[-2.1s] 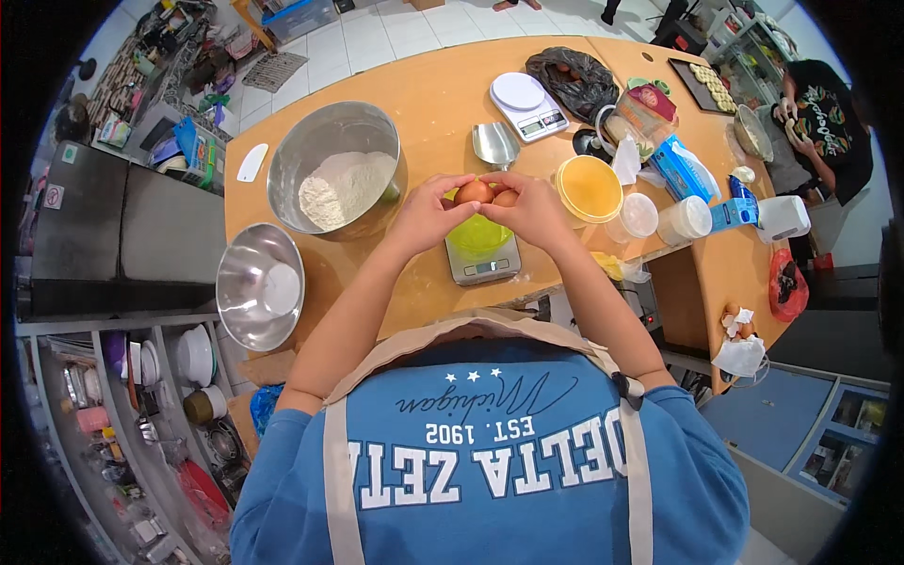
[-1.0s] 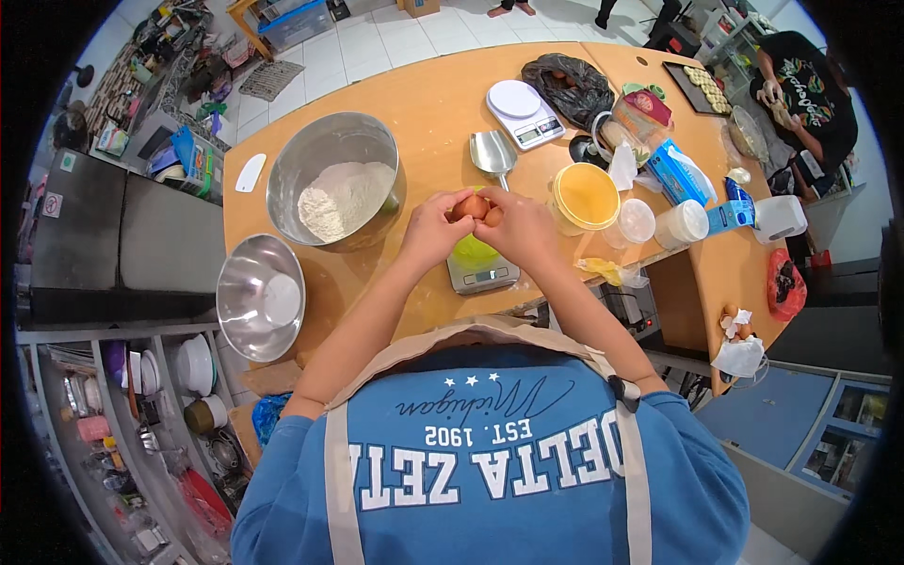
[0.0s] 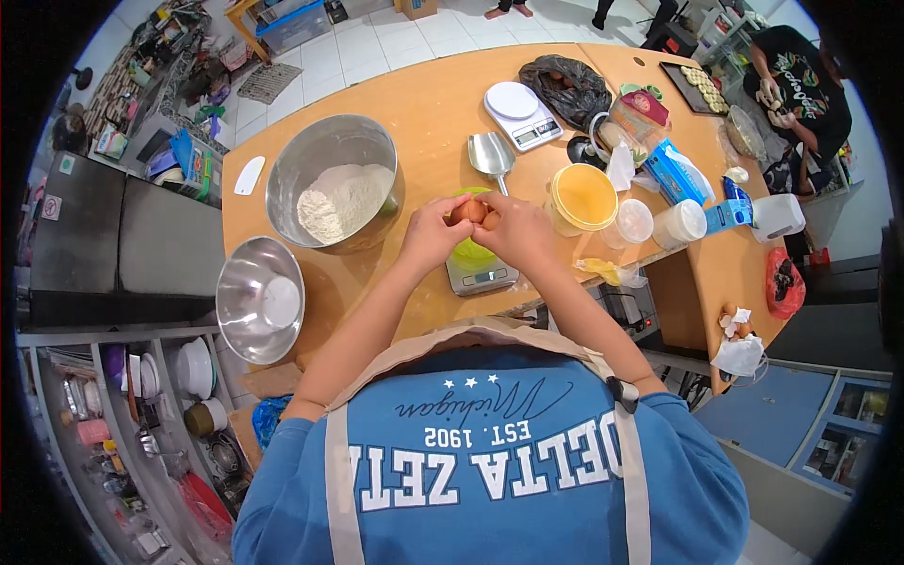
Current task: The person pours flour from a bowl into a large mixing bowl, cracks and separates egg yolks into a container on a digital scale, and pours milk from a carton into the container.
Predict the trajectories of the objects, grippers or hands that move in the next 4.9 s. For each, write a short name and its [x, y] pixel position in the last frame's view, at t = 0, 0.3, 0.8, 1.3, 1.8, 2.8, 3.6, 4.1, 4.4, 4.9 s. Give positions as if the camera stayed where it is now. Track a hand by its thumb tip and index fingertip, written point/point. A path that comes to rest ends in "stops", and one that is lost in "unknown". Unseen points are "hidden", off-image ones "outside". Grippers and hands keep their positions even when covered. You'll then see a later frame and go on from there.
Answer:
brown egg: [490, 220] [490, 220] [493, 219] [495, 217] [499, 214] [505, 219] stops
right hand: [475, 222]/[482, 200] [476, 222]/[482, 201] [478, 222]/[483, 201] [482, 223]/[484, 199] [484, 222]/[488, 199] [497, 216]/[495, 205] stops

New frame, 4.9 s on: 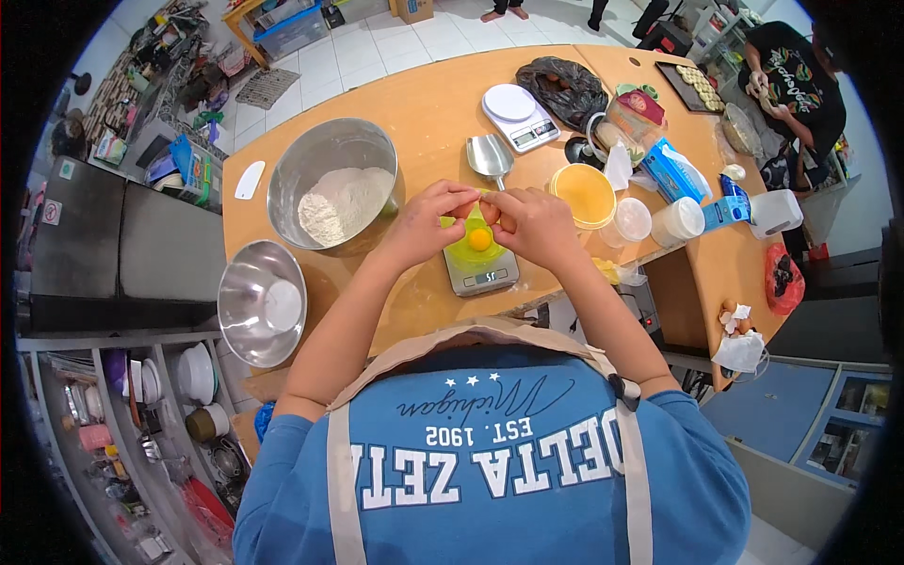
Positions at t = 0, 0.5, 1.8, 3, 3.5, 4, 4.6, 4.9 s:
brown egg: [477, 210] [478, 211] [476, 213] [478, 200] [495, 216] [504, 229] [637, 263] [708, 284]
brown egg: [508, 223] [507, 224] [510, 224] [505, 231] [519, 250] hidden hidden hidden
left hand: [459, 221]/[478, 192] [458, 221]/[479, 193] [461, 211]/[472, 194] [473, 213]/[471, 181] [496, 243]/[484, 178] [485, 250]/[492, 189] [599, 273]/[614, 213] [669, 283]/[675, 218]
right hand: [502, 220]/[497, 207] [501, 222]/[493, 201] [494, 230]/[492, 201] [494, 205]/[486, 190] [512, 228]/[503, 199] [526, 253]/[523, 245] [620, 283]/[629, 280] [689, 301]/[698, 297]

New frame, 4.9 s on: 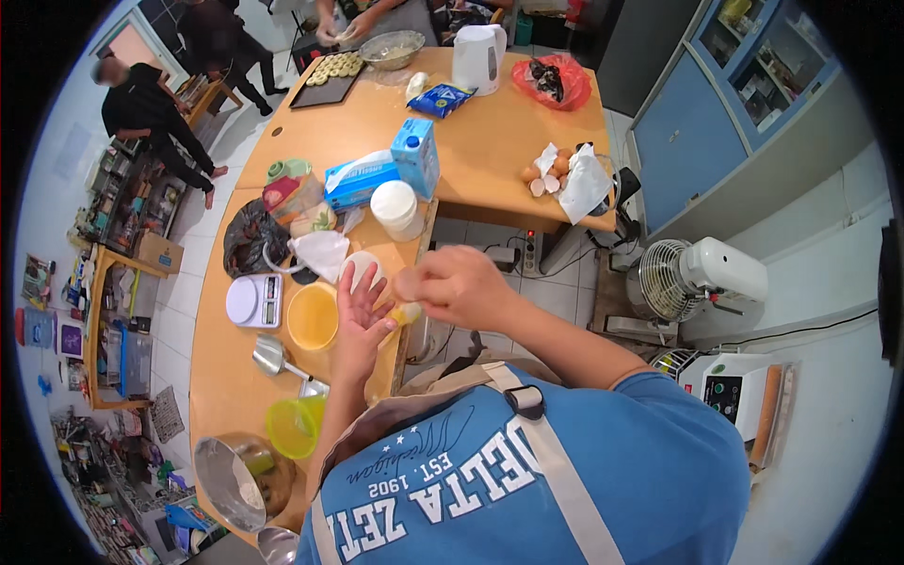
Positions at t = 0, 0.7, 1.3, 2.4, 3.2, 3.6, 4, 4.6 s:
brown egg: [407, 285] [520, 182] stops
brown egg: hidden hidden hidden [408, 360] [483, 305] [535, 271] [545, 266] [546, 270]
left hand: [396, 317]/[351, 260] [382, 306]/[321, 279] unknown
right hand: [428, 300]/[426, 290] [521, 192]/[519, 187] [524, 193]/[525, 187] [414, 389]/[386, 332] [626, 302]/[625, 302] [669, 295]/[664, 306] [657, 305]/[654, 315] [670, 315]/[668, 328]

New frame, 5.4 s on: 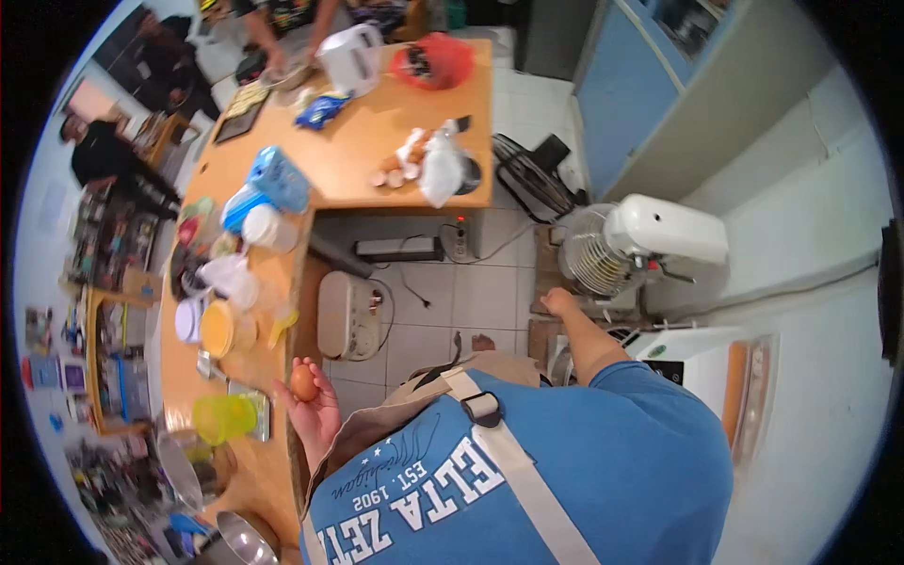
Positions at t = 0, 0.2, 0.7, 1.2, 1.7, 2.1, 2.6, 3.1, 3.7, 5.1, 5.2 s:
brown egg: [304, 383] [293, 431] [264, 498] [245, 384] [264, 363] [273, 364] [240, 391] [238, 490] [364, 564] outside outside
left hand: [272, 376]/[295, 356] [266, 426]/[281, 408] [248, 515]/[250, 484] [236, 467]/[240, 455] [230, 425]/[229, 426] [233, 456]/[233, 458] [265, 515]/[264, 520] [303, 540]/[305, 543] outside outside outside
right hand: [540, 298]/[547, 300] [481, 325]/[487, 325] [273, 495]/[251, 482] [237, 391]/[234, 378] [268, 370]/[255, 359] [278, 369]/[265, 360] [247, 399]/[227, 397] [228, 494]/[236, 496] outside outside outside

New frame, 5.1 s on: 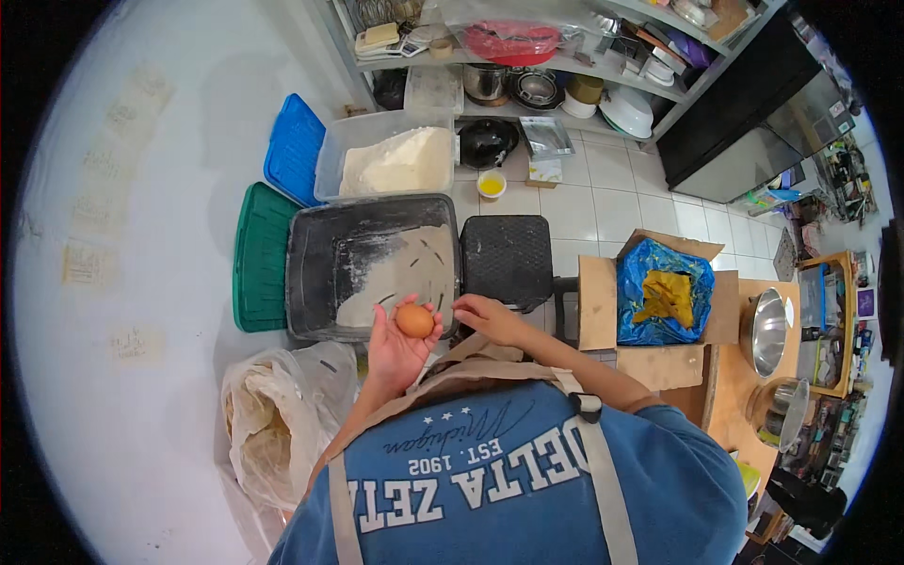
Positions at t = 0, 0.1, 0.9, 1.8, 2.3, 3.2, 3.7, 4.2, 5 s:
brown egg: [414, 321] [410, 324] [423, 257] [499, 216] [494, 218] [473, 241] [485, 301] [662, 403] [743, 403]
white plastic tub of yellow liquid: [490, 185] [490, 185] [490, 185] [490, 185] [486, 189] [530, 128] [644, 336] [709, 458] [736, 422]
left hand: [374, 303]/[414, 296] [369, 304]/[409, 298] [392, 235]/[425, 240] [497, 202]/[511, 215] [493, 209]/[507, 220] [471, 211]/[487, 226] [487, 284]/[499, 283] [671, 396]/[673, 391] [755, 388]/[751, 401]
right hand: [458, 312]/[458, 306] [447, 310]/[449, 304] [495, 217]/[494, 222] [502, 202]/[505, 201] [498, 200]/[502, 201] [553, 145]/[552, 146] [655, 354]/[650, 348] [699, 473]/[698, 470] [730, 439]/[724, 438]

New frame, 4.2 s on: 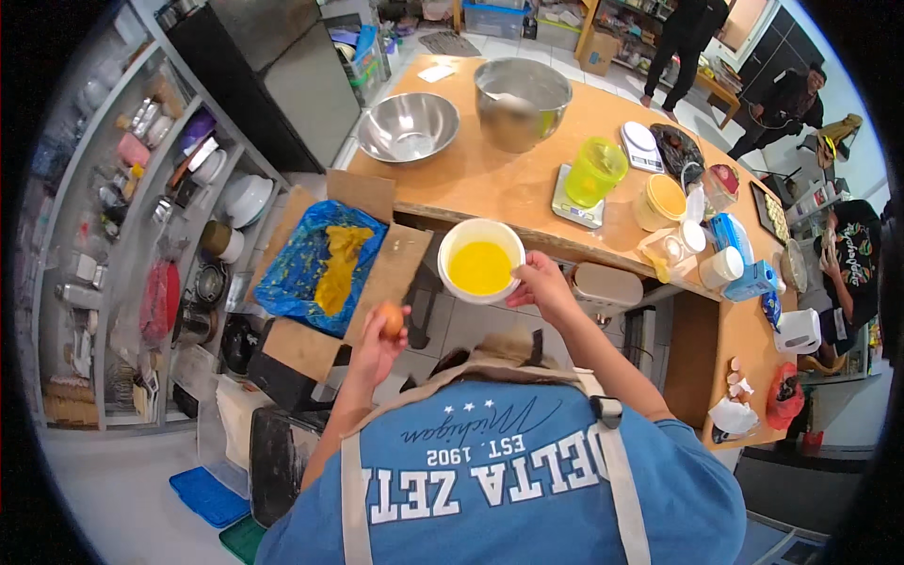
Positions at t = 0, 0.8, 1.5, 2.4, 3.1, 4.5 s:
brown egg: [390, 321] [446, 187] [535, 175] [512, 161] [502, 157] [508, 167]
white plastic tub of yellow liquid: [480, 261] [504, 181] [505, 170] stops
left hand: [378, 314]/[386, 301] [432, 169]/[454, 171] [507, 180]/[488, 144] [511, 172]/[512, 144] [513, 165]/[513, 146] [507, 170]/[504, 162]
right hand: [514, 267]/[515, 264] [524, 189]/[528, 193] [529, 177]/[537, 158] [523, 140]/[509, 160] [506, 146]/[512, 157] [509, 168]/[514, 160]

